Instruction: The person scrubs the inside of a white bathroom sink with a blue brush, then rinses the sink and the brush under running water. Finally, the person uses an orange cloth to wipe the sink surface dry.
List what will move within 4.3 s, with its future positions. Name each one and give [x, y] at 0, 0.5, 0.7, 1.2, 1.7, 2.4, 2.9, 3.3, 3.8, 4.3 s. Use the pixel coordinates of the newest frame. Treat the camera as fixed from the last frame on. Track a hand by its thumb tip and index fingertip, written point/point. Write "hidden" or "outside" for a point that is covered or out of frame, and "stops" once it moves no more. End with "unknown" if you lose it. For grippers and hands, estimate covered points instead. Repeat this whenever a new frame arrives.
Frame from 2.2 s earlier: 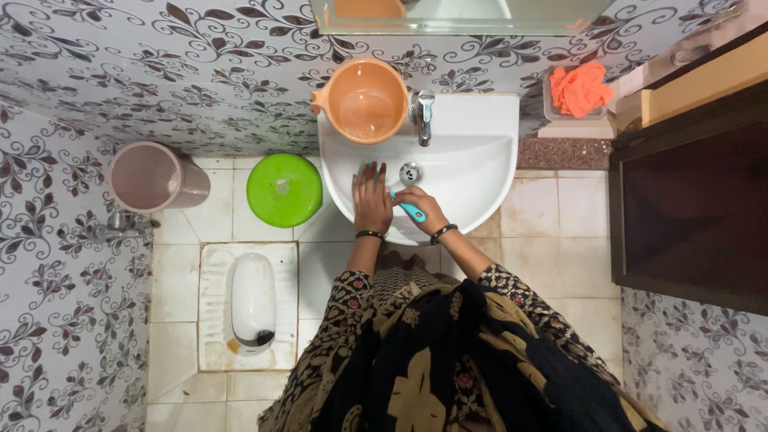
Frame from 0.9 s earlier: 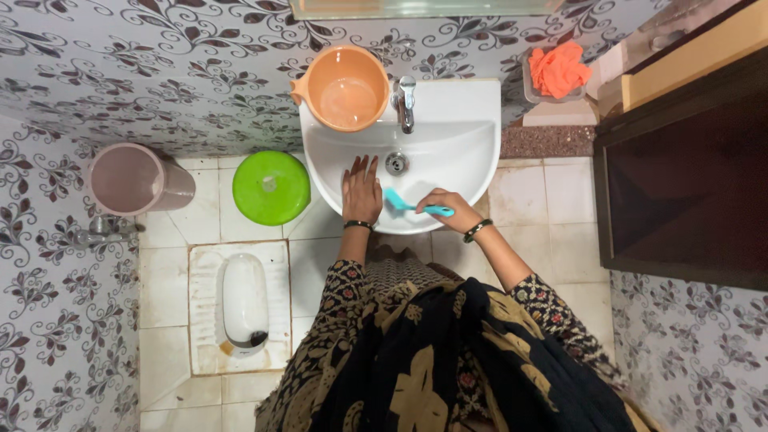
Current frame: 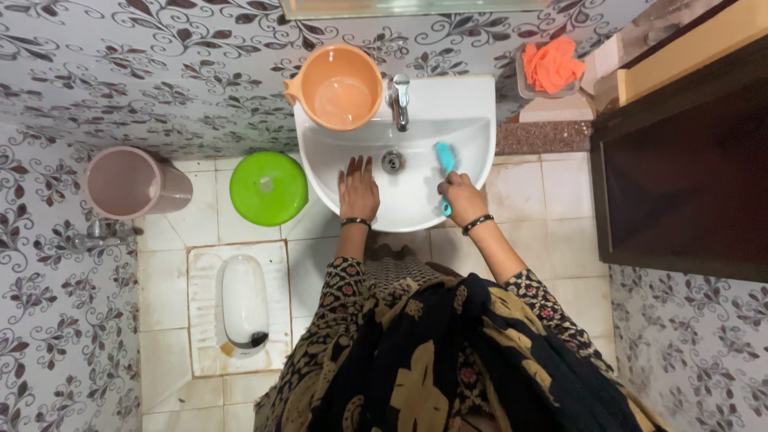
blue scrub brush: [449, 176] [423, 201] [431, 191] [442, 183] [408, 209] [418, 205] [443, 184] [446, 173] [422, 190] [423, 172]
right hand: [449, 199]/[441, 193] [433, 216]/[421, 211] [437, 205]/[426, 200] [445, 201]/[436, 195] [423, 219]/[412, 219] [428, 219]/[418, 217] [446, 193]/[439, 193] [451, 186]/[441, 180] [437, 192]/[424, 189] [430, 183]/[418, 180]

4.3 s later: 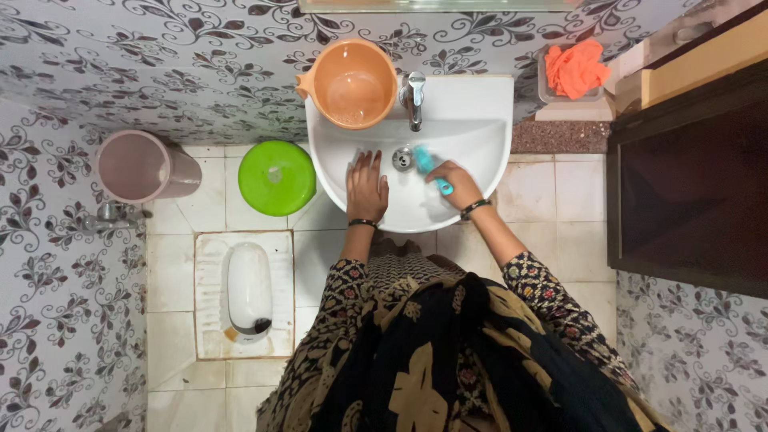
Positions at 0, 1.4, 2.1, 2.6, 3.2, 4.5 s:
blue scrub brush: [433, 172] [467, 175] [464, 174] [442, 195] [466, 175] [465, 170]
right hand: [439, 183]/[428, 180] [465, 198]/[460, 191] [462, 192]/[459, 190] [446, 208]/[438, 204] [463, 197]/[460, 191] [454, 184]/[456, 183]

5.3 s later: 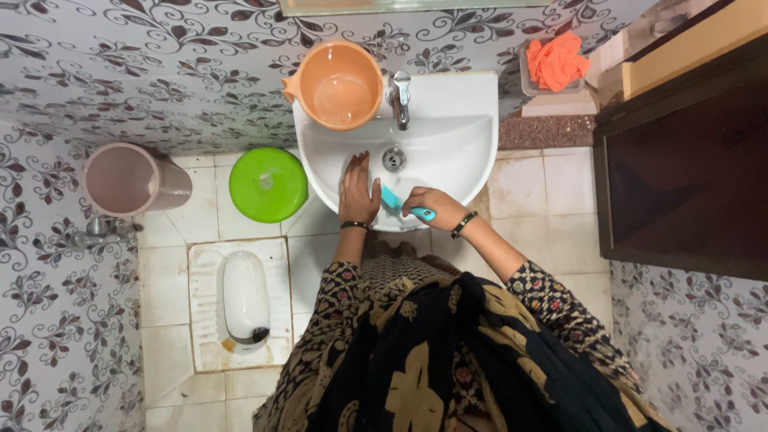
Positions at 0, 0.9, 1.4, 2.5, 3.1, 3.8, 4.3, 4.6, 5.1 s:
blue scrub brush: [407, 206] [444, 173] [427, 193] [445, 172] [422, 198] [431, 152] [466, 137] [456, 130] [433, 132]
left hand: [377, 179]/[365, 153] [375, 184]/[361, 155] [374, 182]/[364, 156] [379, 190]/[374, 165] [381, 192]/[374, 165] [379, 185]/[371, 157] [379, 185]/[370, 159] [380, 187]/[373, 162] [420, 159]/[444, 128]
right hand: [421, 214]/[408, 214] [450, 196]/[441, 189] [433, 208]/[421, 203] [444, 198]/[435, 190] [435, 204]/[423, 200] [447, 163]/[433, 164] [479, 150]/[467, 143] [469, 151]/[456, 137] [442, 155]/[434, 138]

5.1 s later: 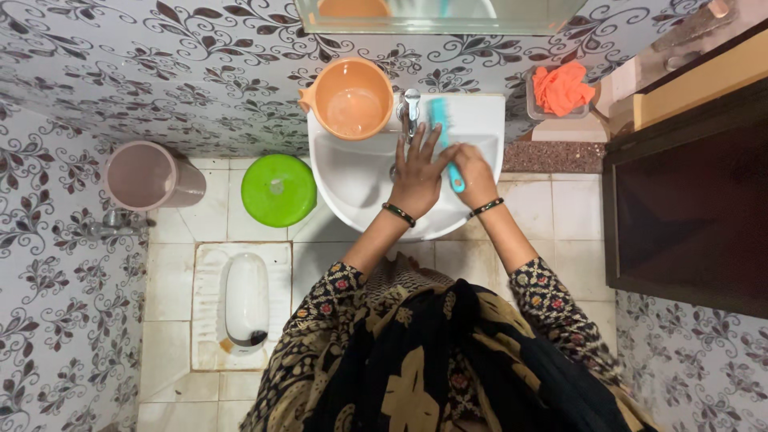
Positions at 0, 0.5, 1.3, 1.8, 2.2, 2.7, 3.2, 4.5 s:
blue scrub brush: [446, 146] [457, 136] [469, 128] [455, 138] [471, 136] [462, 150] [475, 187] hidden
left hand: [433, 171]/[458, 143] [447, 190]/[469, 169] [472, 204]/[475, 175] [475, 206]/[476, 181] [476, 210]/[479, 186] [477, 215]/[481, 190] [475, 222]/[482, 199] [418, 192]/[423, 179]
right hand: [454, 169]/[447, 152] [455, 158]/[451, 146] [466, 156]/[463, 142] [459, 166]/[454, 152] [460, 168]/[463, 153] [466, 186]/[465, 173] [476, 212]/[475, 199] [397, 197]/[397, 185]

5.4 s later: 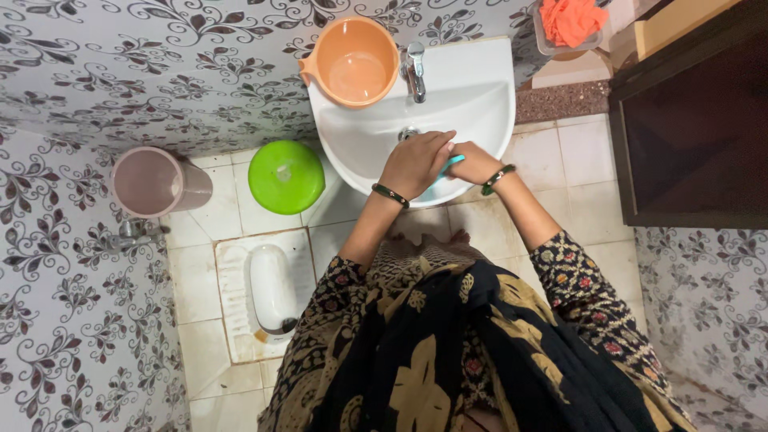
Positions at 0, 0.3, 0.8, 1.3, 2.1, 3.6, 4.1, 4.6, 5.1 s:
blue scrub brush: [442, 172] [457, 175] [444, 170] [433, 166] [464, 145] [462, 133] [451, 160] [438, 173] [474, 139]
left hand: [449, 146]/[453, 134] [456, 148]/[463, 137] [435, 134]/[440, 124] [417, 131]/[421, 120] [402, 151]/[402, 138] [407, 159]/[398, 131] [407, 158]/[402, 133] stops
right hand: [446, 166]/[449, 170] [464, 172]/[454, 172] [420, 157]/[416, 152] [438, 169]/[432, 166] [468, 169]/[458, 157] [472, 150]/[460, 142] [457, 177]/[446, 167] [448, 179]/[438, 176] [473, 160]/[470, 156]

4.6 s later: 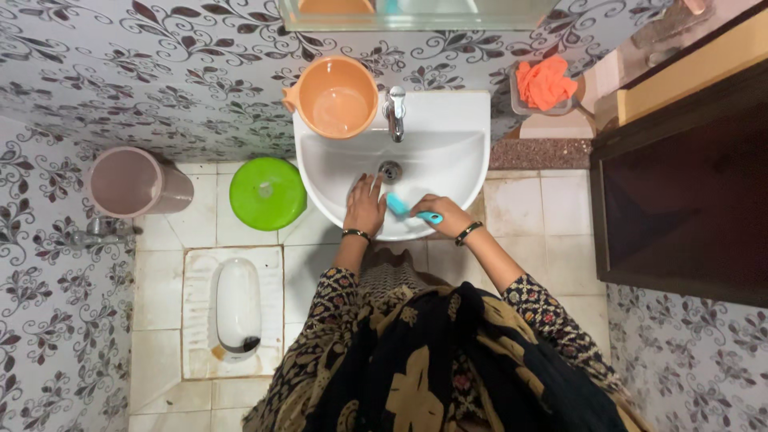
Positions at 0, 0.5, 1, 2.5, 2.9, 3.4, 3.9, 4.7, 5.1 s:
blue scrub brush: [413, 211] [449, 183] [419, 207] [377, 183] [405, 196] [409, 188] [420, 182] [411, 208] [412, 211]
right hand: [422, 218]/[413, 214] [447, 202]/[445, 198] [430, 215]/[419, 214] [389, 188]/[382, 181] [416, 186]/[408, 188] [418, 192]/[411, 187] [424, 196]/[415, 192] [422, 218]/[410, 214] [421, 224]/[412, 221]

